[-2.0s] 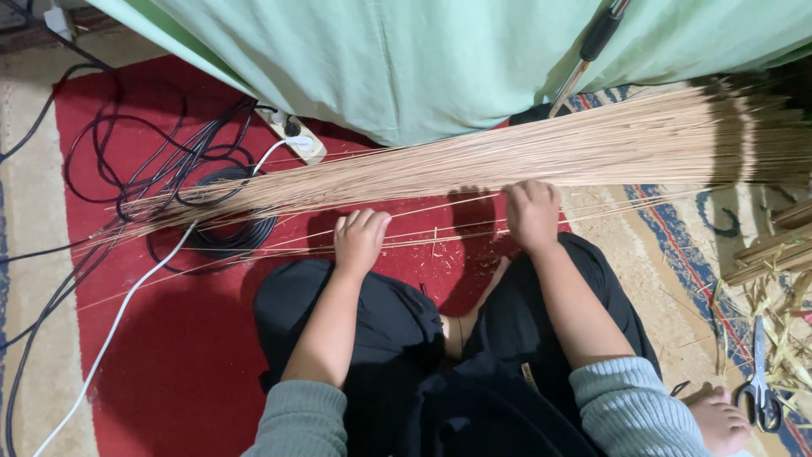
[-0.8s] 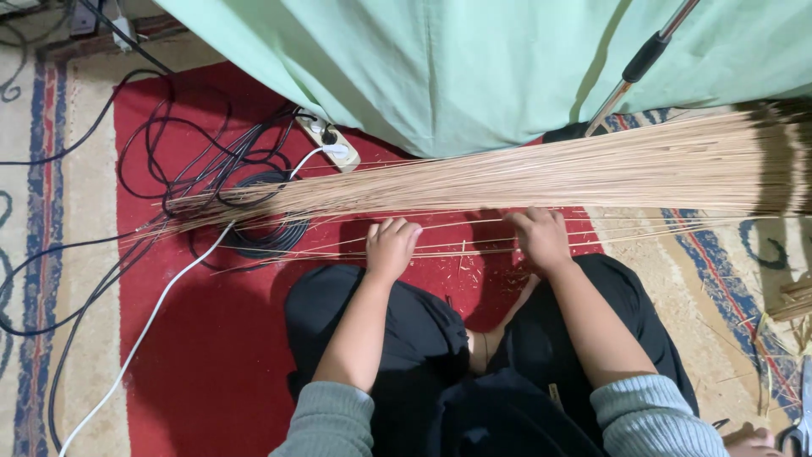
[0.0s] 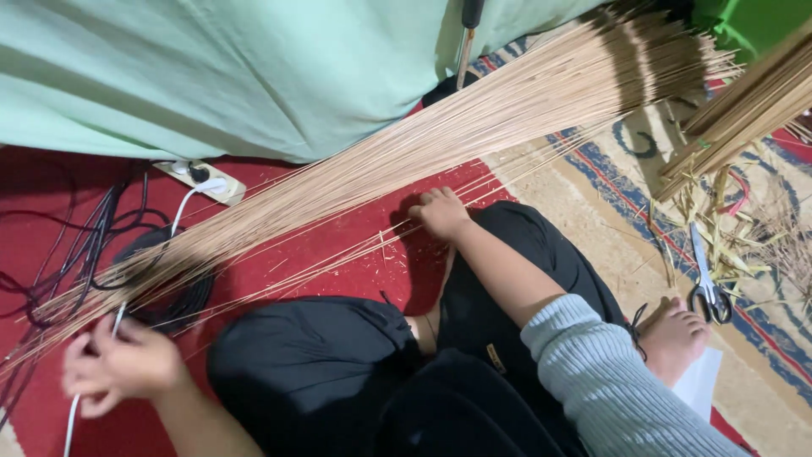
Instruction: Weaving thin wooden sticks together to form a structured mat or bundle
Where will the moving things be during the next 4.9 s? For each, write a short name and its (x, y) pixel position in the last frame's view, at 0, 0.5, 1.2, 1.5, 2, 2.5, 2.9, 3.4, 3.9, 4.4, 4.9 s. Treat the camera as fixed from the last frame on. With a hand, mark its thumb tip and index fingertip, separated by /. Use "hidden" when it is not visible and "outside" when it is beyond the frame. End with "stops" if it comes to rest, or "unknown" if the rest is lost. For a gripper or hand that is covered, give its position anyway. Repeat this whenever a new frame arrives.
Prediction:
thin wooden stick: hidden hidden hidden hidden (288, 245) (288, 234) (279, 273) (273, 274) (260, 256) (263, 255) (267, 281)
left hand: (128, 326)/(114, 322) (361, 263)/(353, 249) (341, 264)/(338, 261) (334, 233)/(335, 226) (327, 238)/(324, 230) (314, 234)/(310, 234) (336, 247)/(330, 244) (328, 250)/(323, 247) (296, 249)/(294, 242) (280, 250)/(274, 246) (324, 254)/(320, 250)
right hand: (419, 217)/(409, 214) (419, 225)/(413, 212) (444, 229)/(438, 215) (424, 197)/(422, 193) (411, 192)/(412, 190) (410, 187)/(399, 181) (383, 225)/(370, 222) (407, 206)/(405, 204) (419, 194)/(416, 189) (445, 179)/(448, 175) (424, 194)/(427, 189)

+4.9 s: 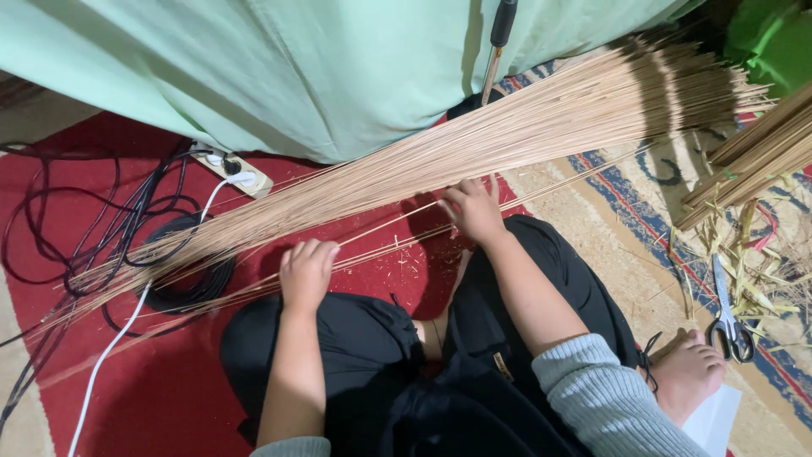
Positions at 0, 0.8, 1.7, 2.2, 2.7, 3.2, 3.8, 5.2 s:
left hand: (338, 252)/(335, 248) (322, 248)/(323, 241) (348, 244)/(344, 243) (357, 247)/(358, 243) (363, 251)/(358, 243) (350, 242)/(346, 240) (349, 240)/(346, 240) (356, 249)/(354, 247)
right hand: (440, 204)/(443, 199) (471, 190)/(472, 184) (428, 225)/(418, 220) (407, 230)/(403, 223) (408, 237)/(404, 235) (420, 218)/(415, 214) (434, 212)/(429, 208) (424, 230)/(415, 225)

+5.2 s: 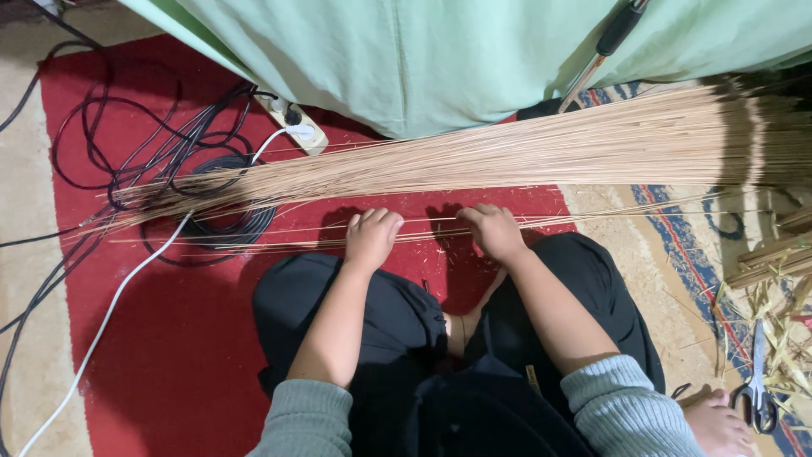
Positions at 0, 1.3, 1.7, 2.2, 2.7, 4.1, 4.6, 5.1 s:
thin wooden stick: hidden hidden hidden hidden (357, 200) (344, 214) (324, 218) (314, 215)
left hand: (400, 225)/(397, 223) (402, 262)/(399, 233) (401, 241)/(395, 236) (390, 206)/(389, 200) (392, 208)/(392, 201) (375, 214)/(361, 212) (379, 217)/(371, 211) (385, 208)/(384, 207)
right hand: (469, 222)/(462, 215) (474, 258)/(469, 223) (470, 237)/(476, 230) (481, 197)/(476, 191) (478, 196)/(477, 191) (484, 201)/(474, 193) (492, 207)/(494, 203) (500, 204)/(504, 201)

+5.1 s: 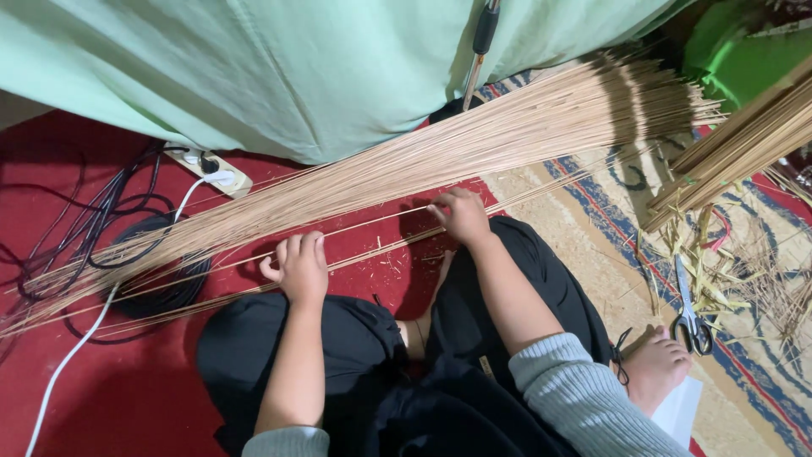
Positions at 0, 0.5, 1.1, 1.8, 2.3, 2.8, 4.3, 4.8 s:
thin wooden stick: (247, 260) (242, 288) (242, 290) (252, 294) (279, 273) (273, 279) (262, 276) (263, 270)
left hand: (319, 237)/(318, 236) (351, 250)/(346, 246) (344, 250)/(339, 248) (359, 255)/(361, 247) (361, 252)/(364, 245) (363, 250)/(360, 247) (355, 250)/(351, 248) (350, 248)/(348, 247)
right hand: (430, 208)/(434, 204) (397, 232)/(397, 226) (408, 223)/(411, 218) (387, 246)/(382, 242) (385, 247)/(384, 244) (383, 248)/(386, 246) (402, 234)/(394, 231) (398, 233)/(390, 230)

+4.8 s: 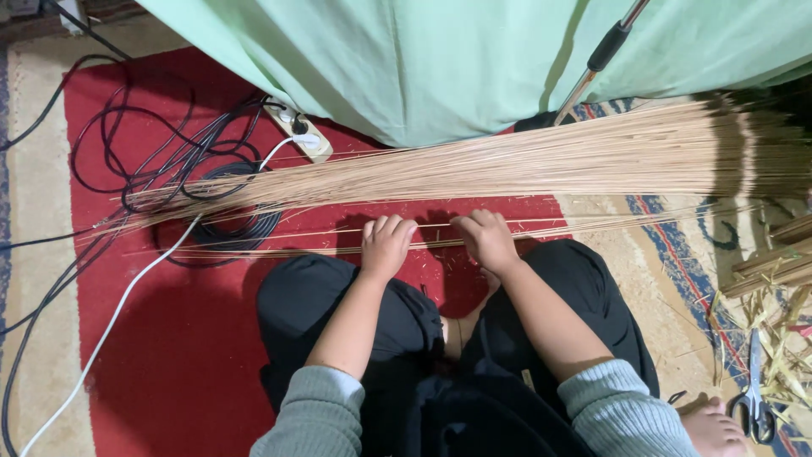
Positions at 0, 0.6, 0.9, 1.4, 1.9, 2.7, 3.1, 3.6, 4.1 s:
thin wooden stick: (330, 231) (330, 235) (329, 238) (328, 230) (329, 230) (334, 236) (333, 237) (336, 234) (414, 204)
left hand: (414, 230)/(412, 228) (420, 236)/(415, 235) (413, 230)/(409, 229) (418, 234)/(413, 231) (419, 236)/(407, 234) (417, 233)/(413, 230) (416, 231)/(415, 230) (414, 232)/(409, 231) (329, 213)/(328, 211)
right hand: (462, 228)/(456, 222) (454, 234)/(448, 231) (469, 221)/(468, 217) (454, 231)/(452, 229) (456, 232)/(454, 230) (458, 228)/(456, 224) (460, 229)/(458, 224) (457, 232)/(454, 227) (496, 211)/(497, 210)

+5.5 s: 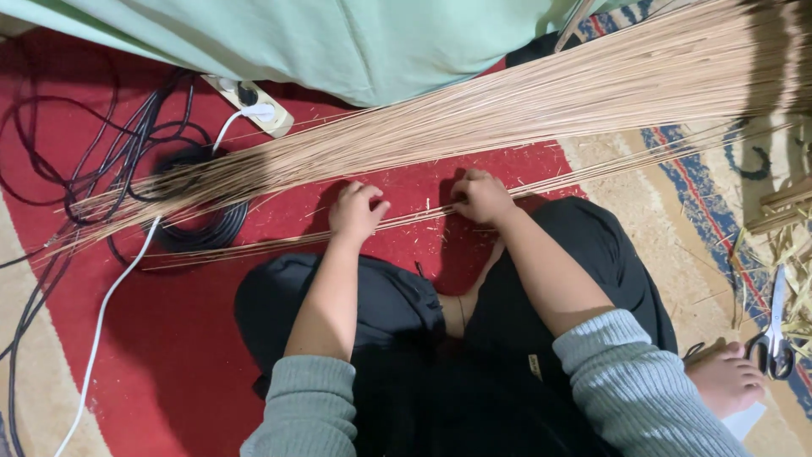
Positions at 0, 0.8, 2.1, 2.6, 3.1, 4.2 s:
thin wooden stick: hidden (340, 202) (310, 221) (300, 227) (295, 220) (292, 219)
left hand: (386, 207)/(379, 197) (385, 197)/(379, 196) (367, 205)/(360, 202) (381, 206)/(375, 205) (378, 206)/(368, 201) (358, 198)/(357, 196)
right hand: (455, 207)/(456, 196) (452, 186)/(450, 172) (440, 192)/(429, 184) (438, 192)/(434, 189) (448, 187)/(449, 183) (483, 165)/(483, 160)

